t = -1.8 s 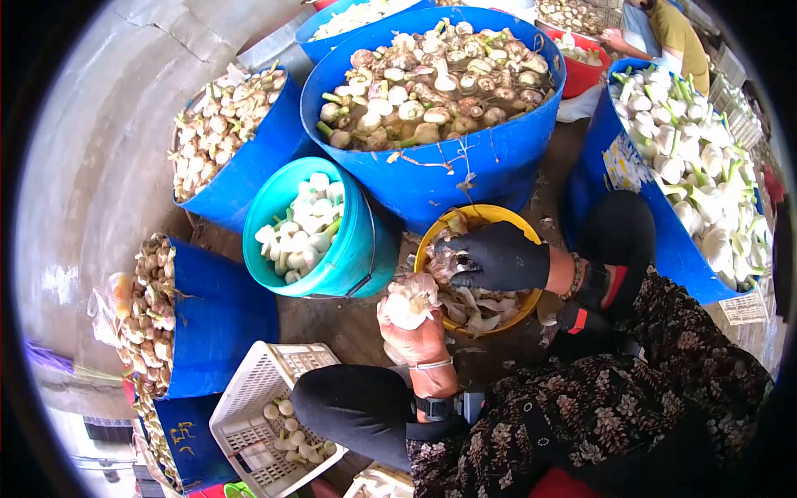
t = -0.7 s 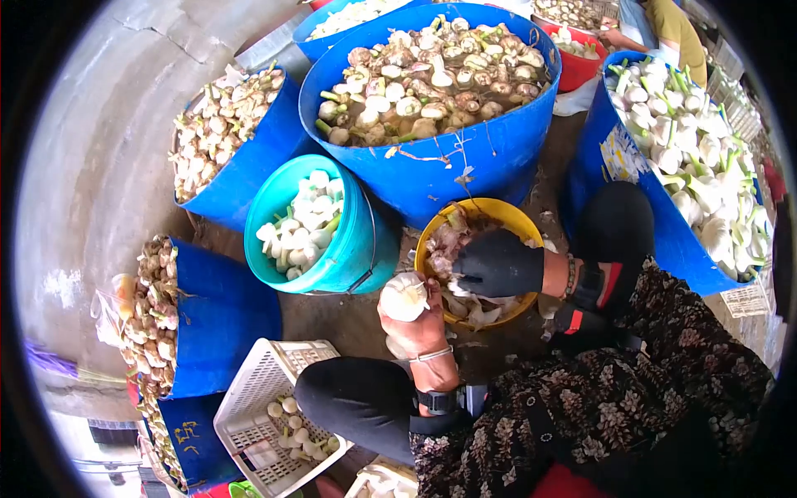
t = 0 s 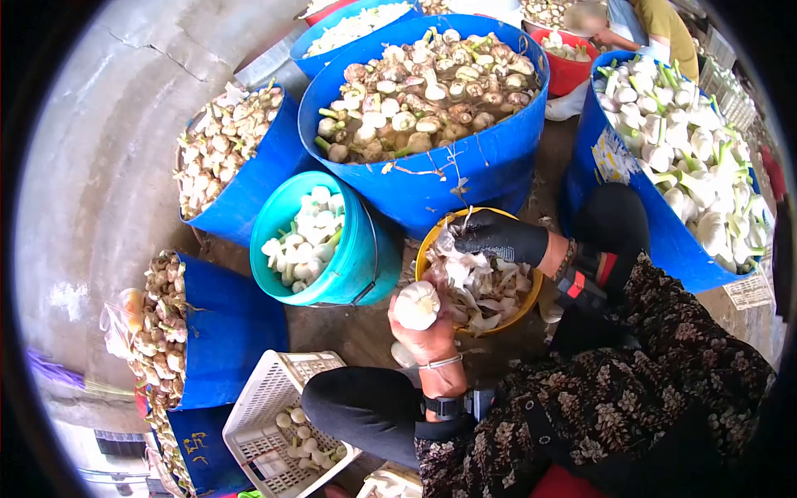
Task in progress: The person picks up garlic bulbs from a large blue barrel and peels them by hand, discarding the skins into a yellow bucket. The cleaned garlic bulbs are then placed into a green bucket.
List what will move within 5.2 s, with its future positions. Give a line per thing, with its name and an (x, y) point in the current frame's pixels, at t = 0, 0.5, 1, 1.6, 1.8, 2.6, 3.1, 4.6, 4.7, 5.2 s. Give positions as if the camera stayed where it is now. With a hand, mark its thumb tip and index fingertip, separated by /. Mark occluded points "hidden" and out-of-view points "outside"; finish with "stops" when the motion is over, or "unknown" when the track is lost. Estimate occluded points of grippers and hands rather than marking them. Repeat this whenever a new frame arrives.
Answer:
round white garlic bulb: (416, 306) (294, 390) hidden hidden hidden hidden hidden hidden hidden hidden
large pinkish garlic bulb: hidden hidden hidden (453, 106) (440, 125) (441, 288) (447, 288) (457, 295) stops
left hand: (388, 302)/(406, 284) (265, 391)/(269, 378) (334, 324)/(327, 316) (438, 262)/(430, 252) (451, 255)/(409, 229) (471, 290)/(415, 276) (472, 293)/(422, 271) (430, 305)/(448, 269) (424, 308)/(444, 274) (449, 295)/(433, 278)
right hand: (455, 250)/(444, 246) (468, 265)/(468, 260) (457, 104)/(452, 92) (455, 98)/(444, 86) (449, 109)/(434, 88) (473, 276)/(456, 267) (469, 277)/(465, 276) (470, 276)/(453, 267) (471, 281)/(452, 273) (475, 288)/(459, 281)

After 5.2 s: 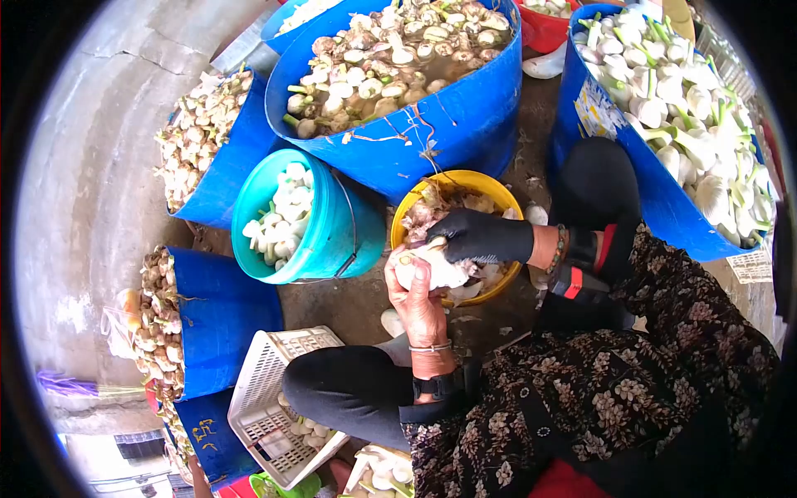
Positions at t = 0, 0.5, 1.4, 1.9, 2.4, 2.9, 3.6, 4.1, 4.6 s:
large pinkish garlic bulb: (418, 270) (405, 268) (389, 295) (409, 273) (425, 274) (424, 236) (399, 263) (407, 270) (409, 266)
left hand: (414, 267)/(399, 250) (420, 265)/(392, 249) (393, 324)/(362, 263) (433, 290)/(390, 247) (422, 294)/(410, 251) (402, 265)/(403, 244) (368, 265)/(381, 250) (379, 260)/(394, 248) (377, 260)/(404, 245)
right hand: (441, 259)/(424, 252) (431, 262)/(418, 235) (438, 217)/(434, 211) (430, 254)/(426, 239) (435, 245)/(437, 240) (441, 237)/(432, 233) (430, 268)/(429, 262) (421, 292)/(416, 277) (429, 289)/(424, 279)

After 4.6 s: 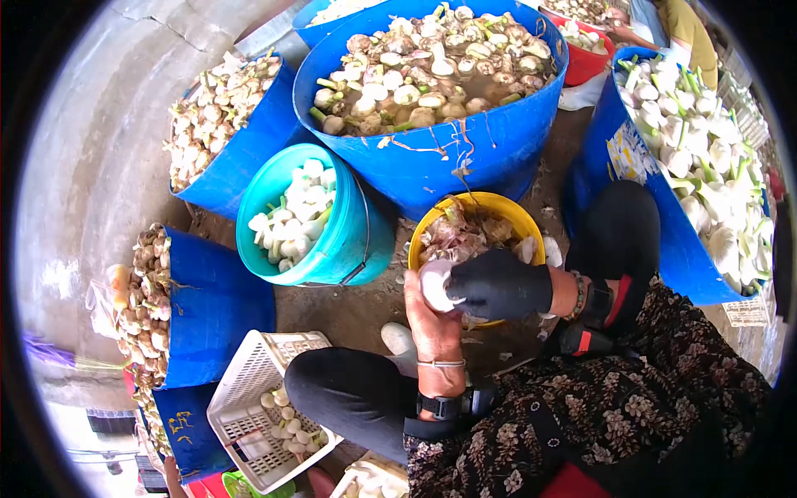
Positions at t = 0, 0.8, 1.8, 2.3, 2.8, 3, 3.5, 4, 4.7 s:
large pinkish garlic bulb: (438, 284) (422, 292) (267, 380) hidden hidden hidden hidden hidden hidden
small garlic bulb with green stem: hidden hidden hidden hidden hidden (461, 75) (450, 256) stops
left hand: (405, 274)/(433, 261) (385, 283)/(424, 267) (246, 376)/(242, 367) (400, 270)/(391, 260) (457, 222)/(453, 214) (455, 219)/(443, 203) (475, 266)/(433, 237) (468, 265)/(433, 234) (470, 267)/(437, 240)
right hand: (459, 309)/(455, 299) (480, 276)/(465, 258) (459, 273)/(455, 267) (464, 88)/(468, 83) (485, 120)/(476, 107) (464, 84)/(456, 69) (452, 232)/(443, 234) (469, 250)/(457, 246) (471, 245)/(459, 244)

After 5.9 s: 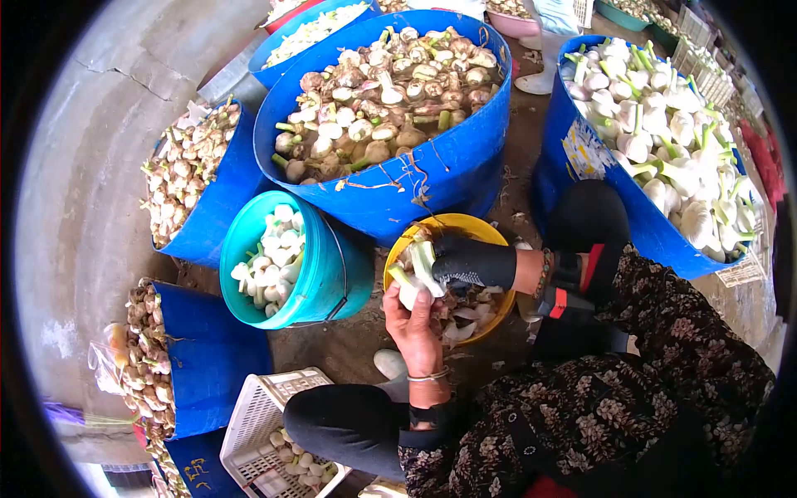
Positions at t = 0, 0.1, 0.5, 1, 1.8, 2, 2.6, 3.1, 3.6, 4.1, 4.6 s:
small garlic bulb with green stem: (415, 293) (419, 295) (413, 310) (417, 297) (408, 312) (408, 305) (377, 335) (328, 357) hidden hidden hidden
white garlic bulb with pale stem: (391, 95) (391, 95) (391, 95) (391, 95) (391, 95) (391, 95) (391, 95) (391, 95) (391, 95) (387, 96) (380, 253)
left hand: (421, 291)/(399, 278) (417, 296)/(408, 276) (413, 323)/(391, 280) (434, 302)/(403, 282) (388, 306)/(397, 288) (396, 301)/(392, 286) (351, 333)/(361, 297) (305, 354)/(314, 338) (252, 352)/(244, 344) (374, 261)/(370, 253) (391, 270)/(374, 242)
right hand: (432, 277)/(423, 275) (436, 275)/(428, 281) (446, 264)/(436, 249) (442, 290)/(429, 279) (440, 287)/(438, 277) (431, 312)/(428, 288) (461, 286)/(452, 284) (388, 282)/(381, 271) (385, 59)/(389, 54) (383, 88)/(381, 72) (380, 236)/(375, 211)

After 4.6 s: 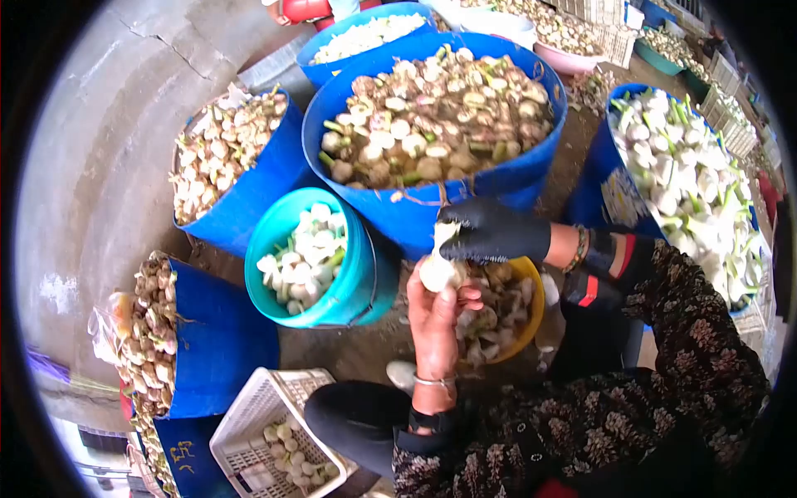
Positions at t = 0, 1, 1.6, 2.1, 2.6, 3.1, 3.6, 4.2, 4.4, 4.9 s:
white garlic bulb with pale stem: (440, 270) (465, 326) (464, 327) (461, 330) (462, 337) (463, 350) (446, 357) (459, 343) (470, 343) (453, 347)
left hand: (453, 288)/(432, 258) (484, 331)/(451, 314) (472, 324)/(458, 308) (471, 324)/(453, 309) (476, 335)/(453, 317) (485, 356)/(461, 334) (441, 366)/(432, 330) (480, 341)/(454, 319) (489, 350)/(457, 316) (480, 353)/(440, 327)
right hand: (445, 255)/(438, 230) (483, 324)/(487, 319) (476, 320)/(468, 310) (464, 313)/(457, 301) (468, 320)/(462, 313) (479, 354)/(479, 344) (482, 308)/(474, 292) (475, 345)/(459, 330) (471, 312)/(464, 311) (484, 325)/(472, 310)

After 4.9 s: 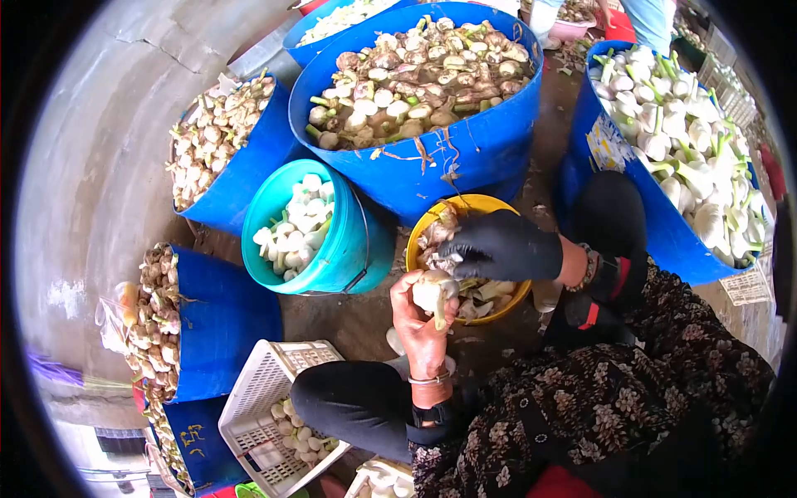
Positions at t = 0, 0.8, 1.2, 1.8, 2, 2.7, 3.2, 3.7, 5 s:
white garlic bulb with pale stem: (432, 293) (450, 295) (445, 270) (425, 280) (414, 281) (414, 273) (445, 280) (426, 277) (432, 290)
left hand: (460, 299)/(418, 273) (473, 309)/(432, 274) (431, 293)/(431, 266) (399, 285)/(404, 274) (395, 294)/(393, 295) (406, 283)/(405, 293) (415, 285)/(432, 272) (440, 287)/(422, 302) (401, 284)/(419, 270)
right hand: (462, 267)/(449, 253) (462, 258)/(449, 246) (462, 274)/(456, 259) (479, 234)/(466, 221) (460, 279)/(457, 262) (443, 278)/(446, 267) (457, 223)/(462, 218) (454, 278)/(456, 261) (453, 309)/(451, 301)

